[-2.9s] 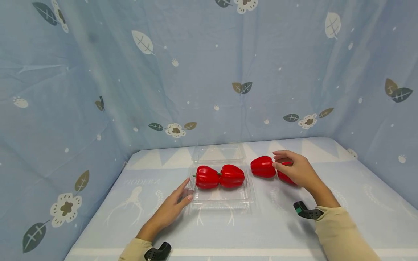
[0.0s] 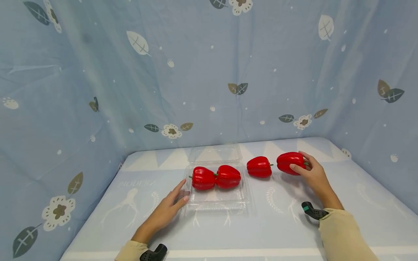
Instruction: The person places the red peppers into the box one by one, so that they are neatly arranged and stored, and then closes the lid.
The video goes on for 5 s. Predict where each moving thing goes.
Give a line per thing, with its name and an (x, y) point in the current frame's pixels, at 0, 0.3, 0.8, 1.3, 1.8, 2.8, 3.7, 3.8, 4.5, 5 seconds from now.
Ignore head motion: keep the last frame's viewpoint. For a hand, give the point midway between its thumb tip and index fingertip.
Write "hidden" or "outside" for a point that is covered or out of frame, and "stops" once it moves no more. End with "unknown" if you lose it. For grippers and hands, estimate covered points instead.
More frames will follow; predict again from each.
red bell pepper: (290, 162) (289, 160) (284, 159) (280, 159) (273, 162) (263, 165) (249, 169) (247, 169) (232, 172) (223, 175)
right hand: (295, 157) (296, 156) (290, 154) (284, 154) (277, 155) (265, 157) (248, 161) (246, 162) (232, 164) (222, 169)

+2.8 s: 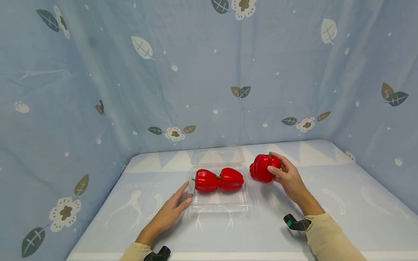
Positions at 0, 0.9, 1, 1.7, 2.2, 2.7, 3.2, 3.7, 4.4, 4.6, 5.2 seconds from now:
red bell pepper: (266, 167) (251, 171) (249, 171) (235, 173) (226, 177) (221, 180) (216, 184) (211, 188) (208, 191) (207, 192) (205, 194)
right hand: (268, 160) (251, 163) (249, 164) (235, 166) (225, 171) (219, 174) (213, 178) (209, 183) (203, 189) (202, 190) (199, 192)

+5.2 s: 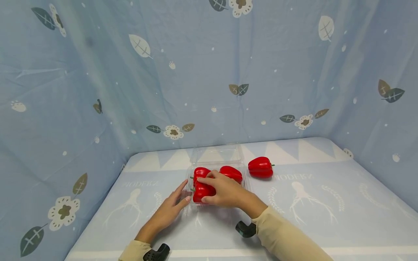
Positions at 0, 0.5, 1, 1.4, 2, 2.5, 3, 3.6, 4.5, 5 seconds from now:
right hand: (198, 190) (198, 191) (199, 192) (199, 191) (198, 192) (199, 192) (200, 191) (198, 191) (203, 188) (223, 172)

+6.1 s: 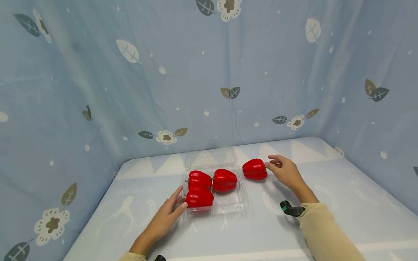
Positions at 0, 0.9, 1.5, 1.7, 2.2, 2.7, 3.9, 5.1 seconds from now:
right hand: (265, 160) (255, 166) (257, 165) (258, 164) (257, 163) (259, 159) stops

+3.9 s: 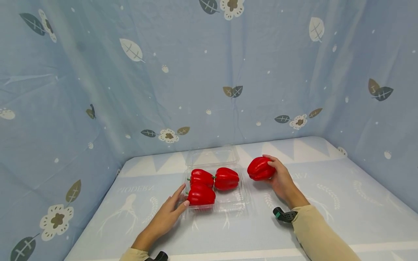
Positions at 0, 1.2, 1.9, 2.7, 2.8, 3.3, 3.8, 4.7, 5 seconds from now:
red bell pepper: (261, 168) (261, 167) (256, 166) (248, 167) (246, 167) (239, 170) (233, 177) (231, 183) (230, 184)
right hand: (264, 159) (263, 160) (258, 160) (249, 160) (248, 160) (240, 165) (233, 172) (228, 179) (226, 180)

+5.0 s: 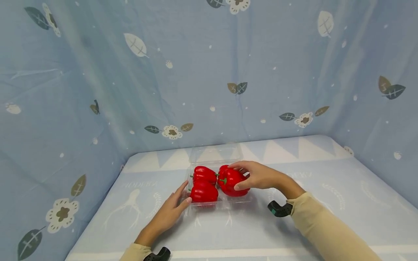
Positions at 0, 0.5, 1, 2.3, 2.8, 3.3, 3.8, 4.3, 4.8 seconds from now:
red bell pepper: (233, 182) (232, 186) (231, 188) (231, 190) (234, 191) stops
right hand: (229, 178) (227, 183) (225, 186) (224, 187) (244, 153) (239, 154) (239, 149) (240, 145) (246, 145)

